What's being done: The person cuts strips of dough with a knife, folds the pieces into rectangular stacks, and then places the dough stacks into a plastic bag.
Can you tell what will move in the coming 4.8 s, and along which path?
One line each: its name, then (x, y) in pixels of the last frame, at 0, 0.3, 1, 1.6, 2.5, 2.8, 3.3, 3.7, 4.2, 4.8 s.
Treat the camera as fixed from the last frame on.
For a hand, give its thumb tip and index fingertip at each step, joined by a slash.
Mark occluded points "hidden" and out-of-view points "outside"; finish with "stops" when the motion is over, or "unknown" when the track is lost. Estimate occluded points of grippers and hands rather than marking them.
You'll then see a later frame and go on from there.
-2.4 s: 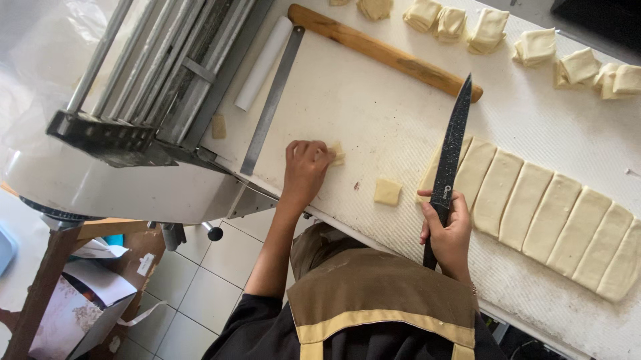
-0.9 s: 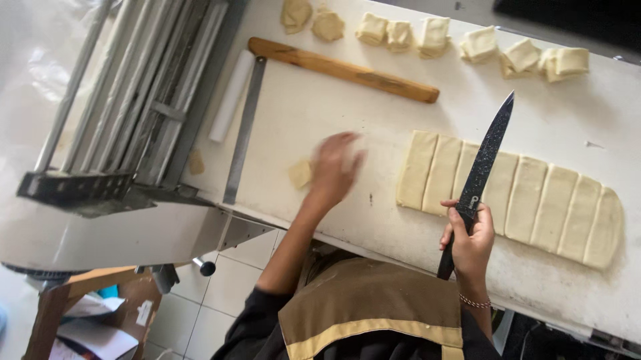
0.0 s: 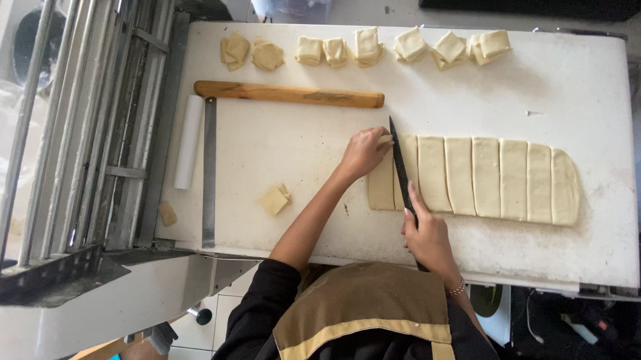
black kitchen knife: (405, 188) (401, 195) (412, 290) (409, 227) (339, 212) (337, 210) (363, 204) (362, 201) (363, 203) (383, 210)
dough strip: (381, 180) (382, 179) (376, 179) (369, 178) (340, 189) (340, 187) (346, 184) (355, 179) (355, 180) hidden
left hand: (390, 144)/(386, 137) (389, 143)/(385, 136) (373, 146)/(373, 132) (352, 163)/(347, 144) (327, 210)/(310, 180) (329, 210)/(312, 180) (343, 207)/(324, 175) (352, 195)/(339, 172) (349, 197)/(338, 173) (343, 197)/(341, 184)
right hand: (405, 212)/(410, 181) (401, 223)/(409, 191) (415, 343)/(424, 301) (402, 262)/(418, 230) (349, 250)/(347, 224) (356, 252)/(345, 223) (372, 242)/(372, 214) (373, 242)/(372, 212) (382, 253)/(372, 222) (397, 249)/(396, 219)

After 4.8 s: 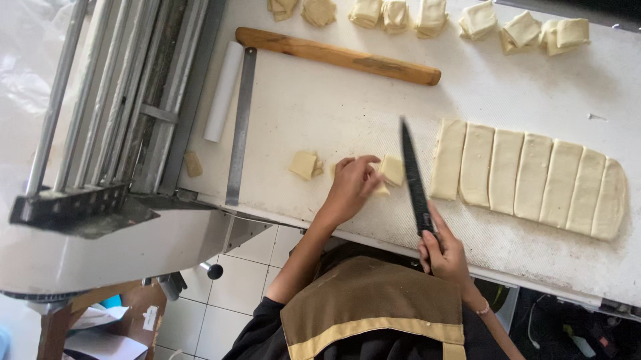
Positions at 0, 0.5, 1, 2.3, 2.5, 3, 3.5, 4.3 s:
black kitchen knife: (418, 195) (398, 193) (405, 184) (432, 175) (441, 176) (601, 198) outside outside
stack of dough squares: (306, 165) (306, 165) (306, 165) (308, 165) (315, 167) (405, 144) (507, 83) outside
dough square: (378, 186) (360, 213) (278, 166) hidden hidden hidden hidden hidden
left hand: (381, 174)/(379, 160) (366, 216)/(363, 203) (308, 162)/(289, 155) (306, 159)/(288, 146) (327, 173)/(307, 155) (429, 154)/(435, 122) (526, 86)/(518, 69) outside
right hand: (426, 236)/(430, 206) (410, 223)/(406, 193) (418, 218)/(415, 185) (438, 208)/(441, 176) (446, 207)/(449, 175) (587, 222)/(610, 194) outside outside

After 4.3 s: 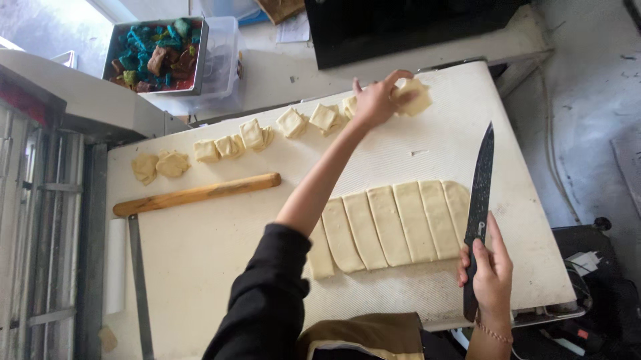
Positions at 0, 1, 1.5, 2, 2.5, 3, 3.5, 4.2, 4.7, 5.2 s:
black kitchen knife: (477, 215) (452, 216) (438, 222) (442, 229) (443, 233) (418, 243) (331, 269) (325, 266) (322, 288) (371, 354)
stack of dough squares: (412, 97) (396, 97) stops
dough strip: (319, 252) (319, 252) (319, 252) (319, 252) (319, 252) (319, 252) (319, 252) (317, 246) (316, 244) (279, 305)
left hand: (411, 102)/(408, 78) (350, 134)/(329, 105) (293, 137)/(263, 112) (249, 150)/(220, 133) (177, 152)/(145, 145) (264, 265)/(253, 248) (265, 244)/(245, 224) (315, 211)/(310, 201) (314, 211)/(310, 204) (280, 297)/(284, 289)
right hand: (474, 241)/(486, 213) (451, 238)/(459, 209) (437, 245)/(445, 213) (440, 252)/(448, 219) (440, 256)/(450, 222) (417, 270)/(427, 235) (332, 294)/(337, 257) (328, 285)/(328, 255) (330, 333)/(330, 299) outside/(378, 350)

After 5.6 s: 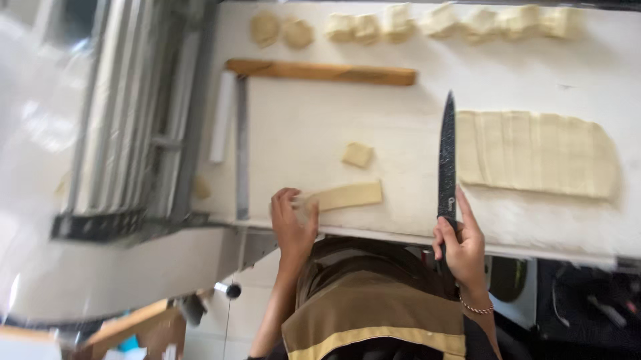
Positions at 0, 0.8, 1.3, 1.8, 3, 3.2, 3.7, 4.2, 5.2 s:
black kitchen knife: (447, 190) (315, 201) (326, 211) (345, 200) (470, 187) (478, 177) (504, 168) (561, 167) outside
dough square: (358, 154) (358, 154) (358, 154) (358, 154) (358, 154) (358, 154) (358, 154) (365, 152) (613, 36)
dough strip: (343, 197) (330, 194) (342, 192) (348, 192) (366, 192) (335, 191) (300, 194) hidden hidden
left hand: (318, 199)/(303, 189) (313, 213)/(304, 188) (303, 201)/(291, 181) (342, 208)/(334, 182) (370, 206)/(355, 174) (345, 203)/(326, 176) (313, 198)/(295, 171) (370, 162)/(365, 125) outside
right hand: (439, 220)/(455, 189) (320, 237)/(319, 209) (333, 241)/(335, 213) (351, 237)/(351, 209) (461, 220)/(477, 191) (470, 211)/(486, 183) (496, 196)/(513, 167) (546, 196)/(573, 168) outside

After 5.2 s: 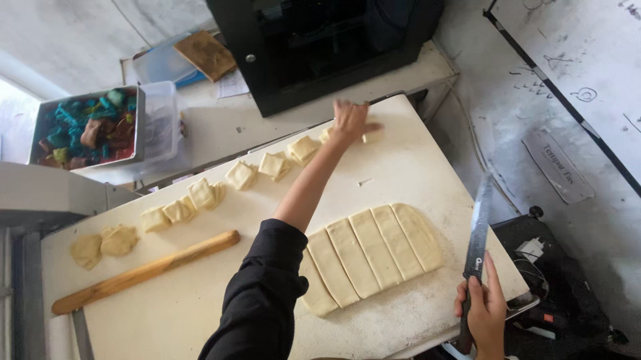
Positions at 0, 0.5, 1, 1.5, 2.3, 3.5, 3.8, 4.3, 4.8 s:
black kitchen knife: (475, 255) (445, 234) (443, 242) stops
rounded dough strip: (419, 237) (419, 237) (413, 227) (410, 227) (425, 243) (301, 329) stops
left hand: (382, 126)/(368, 100) (384, 215)/(374, 199) (400, 221)/(401, 208) (392, 234)/(393, 200) (388, 238)/(384, 226) outside outside outside outside
right hand: (469, 279)/(481, 253) (438, 252)/(442, 239) (413, 245)/(433, 238) (409, 247)/(417, 238) (423, 233)/(422, 231) (208, 345)/(200, 332) (221, 341)/(216, 326) (240, 331)/(236, 317) (251, 322)/(247, 309)

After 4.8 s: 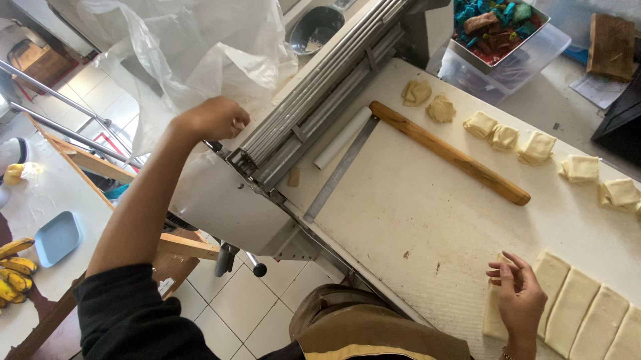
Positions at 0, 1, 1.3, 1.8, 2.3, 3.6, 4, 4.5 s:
rounded dough strip: (495, 305) (495, 305) (495, 305) (495, 305) (495, 305) (545, 295) (557, 297) (557, 297)
left hand: (236, 129)/(247, 125) outside outside outside (537, 266)/(540, 230) (569, 271)/(583, 258) outside outside
right hand: (504, 265)/(504, 253) outside outside outside (515, 277)/(550, 256) (565, 340)/(546, 343) outside outside

